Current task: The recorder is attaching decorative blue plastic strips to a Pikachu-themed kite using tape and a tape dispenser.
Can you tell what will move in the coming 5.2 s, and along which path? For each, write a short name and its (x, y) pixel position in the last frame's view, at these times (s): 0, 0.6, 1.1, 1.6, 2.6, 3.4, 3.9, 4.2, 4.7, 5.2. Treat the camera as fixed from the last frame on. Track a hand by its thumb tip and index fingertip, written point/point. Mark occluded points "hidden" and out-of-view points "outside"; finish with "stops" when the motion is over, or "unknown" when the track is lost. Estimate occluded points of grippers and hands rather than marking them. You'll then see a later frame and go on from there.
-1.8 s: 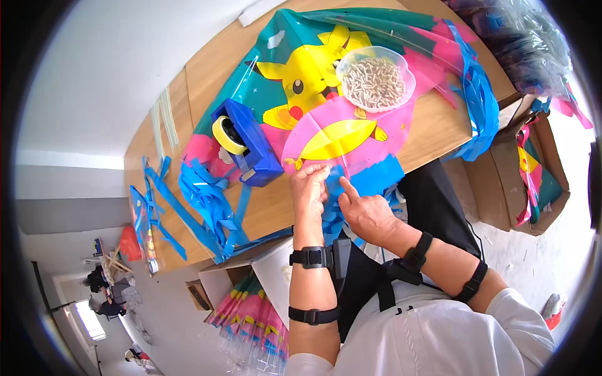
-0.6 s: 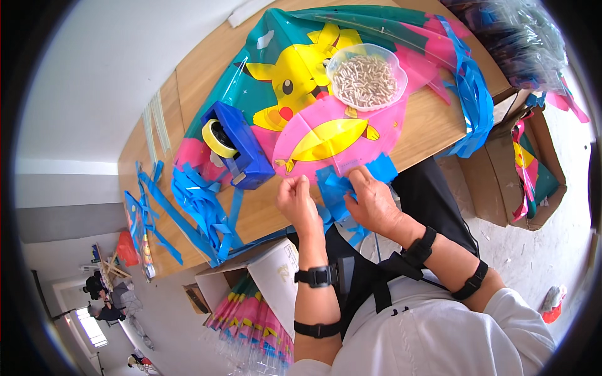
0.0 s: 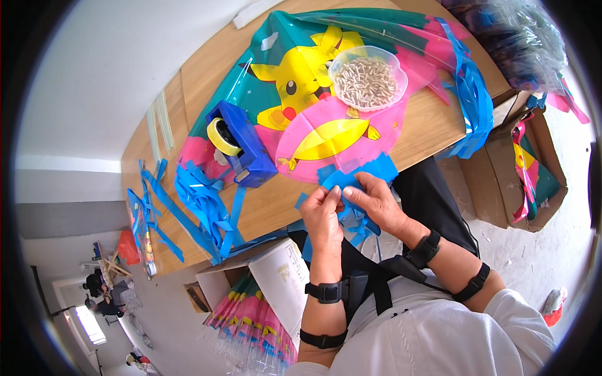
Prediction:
bunch of blue plastic strips: (344, 196) (347, 196) (345, 194) (341, 193) (345, 194) (355, 185) (358, 184) (357, 185) (360, 186) (353, 185)
left hand: (337, 185)/(339, 190) (334, 186)/(332, 194) (321, 184)/(324, 194) (223, 160)/(220, 160) (349, 202)/(345, 213) (365, 200)/(354, 178) (372, 197)/(352, 173) (371, 200)/(352, 176) (363, 202)/(355, 174) (362, 202)/(358, 179)
right hand: (344, 195)/(351, 192) (355, 179)/(360, 194) (346, 199)/(349, 196) (349, 196)/(357, 198) (355, 201)/(360, 208) (362, 184)/(373, 190) (366, 185)/(376, 193) (363, 184)/(374, 194) (371, 197)/(370, 180) (367, 199)/(360, 174)

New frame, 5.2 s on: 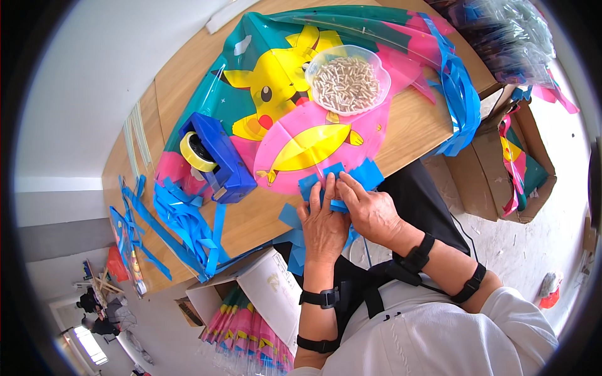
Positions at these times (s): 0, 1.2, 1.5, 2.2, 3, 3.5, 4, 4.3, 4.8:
bunch of blue plastic strips: (337, 194) (325, 204) (326, 204) (325, 202) (333, 197) (335, 194) (332, 192) (346, 190) (345, 196)
piece of clear tape: hidden (213, 183) (217, 195) (265, 188) (328, 169) (336, 167) hidden hidden hidden
left hand: (348, 210)/(341, 187) (213, 185)/(212, 188) (212, 199)/(213, 203) (259, 192)/(265, 197) (321, 166)/(327, 167) (322, 166)/(327, 165) (307, 148)/(303, 142) (335, 183)/(330, 180) (330, 178)/(329, 160)
right hand: (353, 207)/(344, 182) (356, 208)/(346, 185) (356, 208)/(345, 184) (355, 210)/(347, 185) (352, 207)/(346, 187) (354, 206)/(347, 187) (356, 207)/(346, 188) (352, 204)/(353, 195) (348, 210)/(357, 204)

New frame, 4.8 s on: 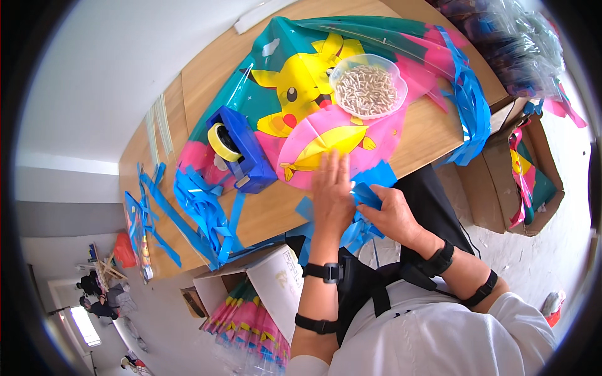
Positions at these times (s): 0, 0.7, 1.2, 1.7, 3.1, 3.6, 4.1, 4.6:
bunch of blue plastic strips: (359, 194) (340, 205) (339, 207) (338, 211) (338, 212) (339, 202) (337, 203) (334, 208)
left hand: (346, 177)/(347, 160) (334, 208)/(333, 218) (328, 207)/(327, 216) (327, 209)/(324, 218) (280, 221)/(265, 217) (335, 214)/(330, 194) (339, 216)/(327, 194) (329, 218)/(327, 192)
right hand: (362, 207)/(370, 202) (339, 224)/(341, 206) (345, 203)/(352, 218) (339, 227)/(342, 214) (345, 206)/(346, 205) (345, 210)/(343, 205) (346, 210)/(344, 209) (349, 220)/(333, 199)

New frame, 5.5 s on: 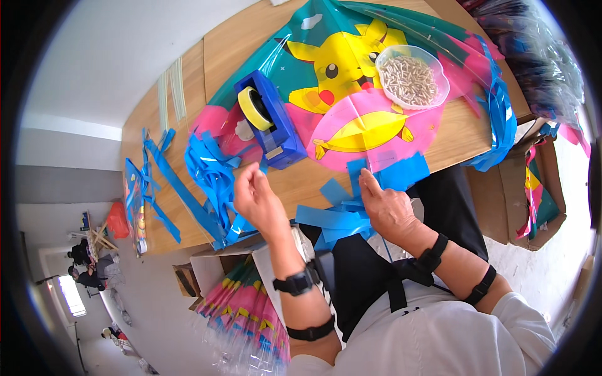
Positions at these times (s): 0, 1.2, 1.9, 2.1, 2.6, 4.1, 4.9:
bunch of blue plastic strips: (356, 201) (356, 198) (352, 198) (350, 196) (353, 194) (374, 188) (373, 188)
piece of clear tape: hidden (272, 159) (316, 168) (342, 163) (355, 164) hidden hidden
left hand: (258, 169)/(257, 163) (267, 160)/(264, 165) (310, 166)/(309, 171) (336, 162)/(337, 163) (349, 159)/(348, 160) (364, 180)/(362, 190) (244, 129)/(241, 131)
right hand: (377, 206)/(367, 179) (377, 206)/(367, 180) (377, 207)/(366, 180) (376, 208)/(365, 181) (373, 204)/(365, 181) (373, 195)/(378, 188) (385, 190)/(387, 197)

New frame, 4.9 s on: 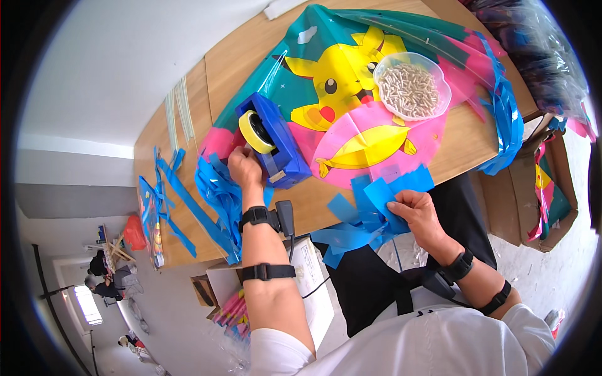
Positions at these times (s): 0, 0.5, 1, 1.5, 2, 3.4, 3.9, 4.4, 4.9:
bunch of blue plastic strips: (378, 202) (380, 203) (376, 204) (379, 202) (388, 196) (389, 196) (376, 200) (375, 203) (375, 205)
left hand: (253, 147)/(250, 149) (245, 169)/(247, 183) (376, 210)/(371, 216) (336, 209)/(327, 198) (405, 209)/(387, 186) (393, 213)/(392, 185) (309, 196)/(303, 190) (269, 165)/(269, 168) (268, 175)/(266, 181)
right hand: (390, 204)/(393, 210) (390, 203)/(390, 210) (383, 216)/(391, 229) (392, 195)/(391, 209) (395, 192)/(396, 207) (399, 208)/(394, 179) (405, 201)/(394, 178) stops

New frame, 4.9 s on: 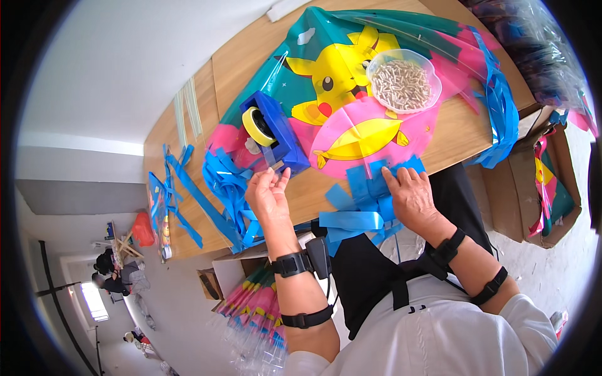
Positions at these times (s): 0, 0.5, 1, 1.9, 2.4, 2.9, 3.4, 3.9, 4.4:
bunch of blue plastic strips: (371, 196) (370, 193) (368, 191) (379, 193) (380, 193) (378, 194) (382, 193) (380, 190) (391, 195)
piece of clear tape: (275, 166) (280, 177) (344, 168) (377, 164) (376, 164) hidden hidden hidden hidden
left hand: (268, 167)/(267, 172) (277, 177)/(274, 181) (338, 168)/(339, 169) (372, 162)/(375, 164) (371, 162)/(375, 166) (366, 164)/(367, 161) (369, 166)/(361, 142) (360, 156)/(360, 152) (375, 191)/(376, 184)
right hand: (401, 191)/(389, 169) (401, 191)/(389, 169) (401, 192)/(388, 169) (396, 196)/(393, 184) (394, 194)/(393, 185) (391, 196)/(391, 187) (401, 199)/(403, 197) (403, 199)/(401, 195) (392, 163)/(379, 151)

